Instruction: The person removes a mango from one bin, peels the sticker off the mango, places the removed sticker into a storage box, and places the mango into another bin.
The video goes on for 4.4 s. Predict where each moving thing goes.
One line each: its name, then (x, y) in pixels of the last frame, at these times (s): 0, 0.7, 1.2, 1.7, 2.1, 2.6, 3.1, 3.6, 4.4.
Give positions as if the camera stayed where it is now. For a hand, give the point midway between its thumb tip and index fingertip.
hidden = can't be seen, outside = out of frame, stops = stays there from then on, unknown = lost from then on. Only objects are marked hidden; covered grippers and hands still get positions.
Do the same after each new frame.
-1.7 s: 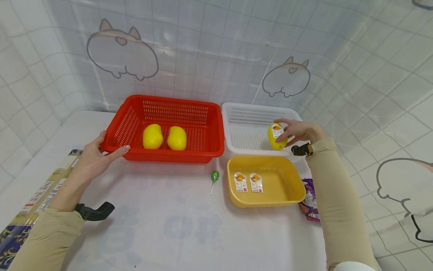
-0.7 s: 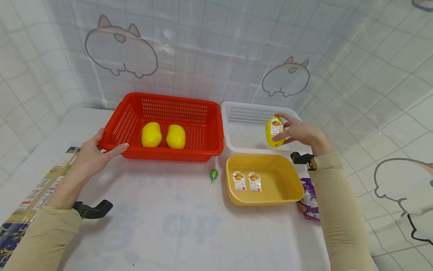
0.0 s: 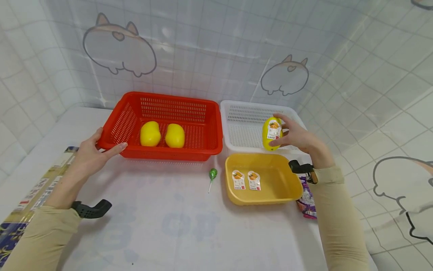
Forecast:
yellow mango: (272, 133) (262, 138) (253, 145) (241, 155) (232, 161) (222, 167) (215, 173) (201, 186) (192, 196)
white fruit label sticker: (274, 130) (264, 136) (255, 143) (243, 152) (233, 159) (224, 164) (215, 170) (201, 183) (191, 193)
right hand: (266, 128) (257, 135) (248, 142) (235, 153) (226, 159) (216, 164) (206, 171) (192, 183) (182, 194)

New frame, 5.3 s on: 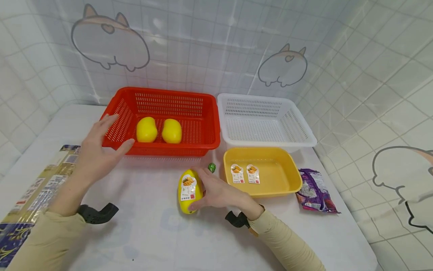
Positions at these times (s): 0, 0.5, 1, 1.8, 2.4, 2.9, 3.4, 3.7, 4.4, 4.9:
left hand: (118, 128) (163, 174) (182, 191) (185, 191) stops
right hand: (181, 189) (183, 189) (183, 190) (185, 180) (188, 179) (190, 180) (190, 182) (191, 181) (190, 178) (191, 182)

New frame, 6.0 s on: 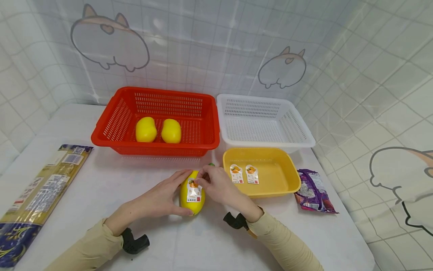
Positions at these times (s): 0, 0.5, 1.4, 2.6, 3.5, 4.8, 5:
white fruit label sticker: (194, 190) (194, 191) (193, 190) (193, 191) (193, 191) (216, 168) (218, 166)
right hand: (190, 183) (190, 183) (189, 182) (188, 182) (188, 182) (216, 163) (217, 162)

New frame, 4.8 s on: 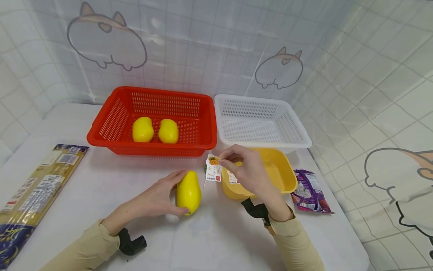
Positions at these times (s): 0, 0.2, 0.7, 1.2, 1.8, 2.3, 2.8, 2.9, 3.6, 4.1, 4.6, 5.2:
white fruit label sticker: (214, 168) (216, 167) (226, 163) (235, 159) (243, 157) (249, 157) (255, 158) (256, 158) (261, 163) (265, 170) (265, 173) (264, 175)
right hand: (213, 163) (215, 162) (227, 158) (233, 158) (240, 159) (247, 158) (252, 160) (253, 160) (257, 165) (260, 172) (261, 176) (260, 178)

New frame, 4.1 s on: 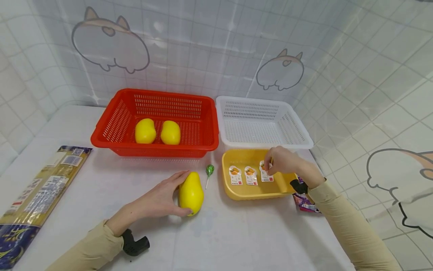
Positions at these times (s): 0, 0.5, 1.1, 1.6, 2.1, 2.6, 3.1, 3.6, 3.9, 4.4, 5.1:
right hand: (262, 173) (263, 177) (261, 179) (260, 180) (260, 180) (263, 180) (264, 178) (262, 175) (255, 176) (237, 180) (212, 179)

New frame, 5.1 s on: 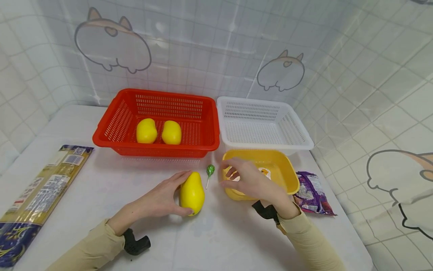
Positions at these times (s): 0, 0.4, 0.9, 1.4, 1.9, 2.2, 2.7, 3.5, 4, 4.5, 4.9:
left hand: (186, 192) (187, 193) (187, 193) (187, 192) (187, 193) (187, 192) (180, 180) (170, 169) (150, 148) (108, 124) (95, 125)
right hand: (213, 178) (200, 180) (193, 183) (190, 182) (186, 183) stops

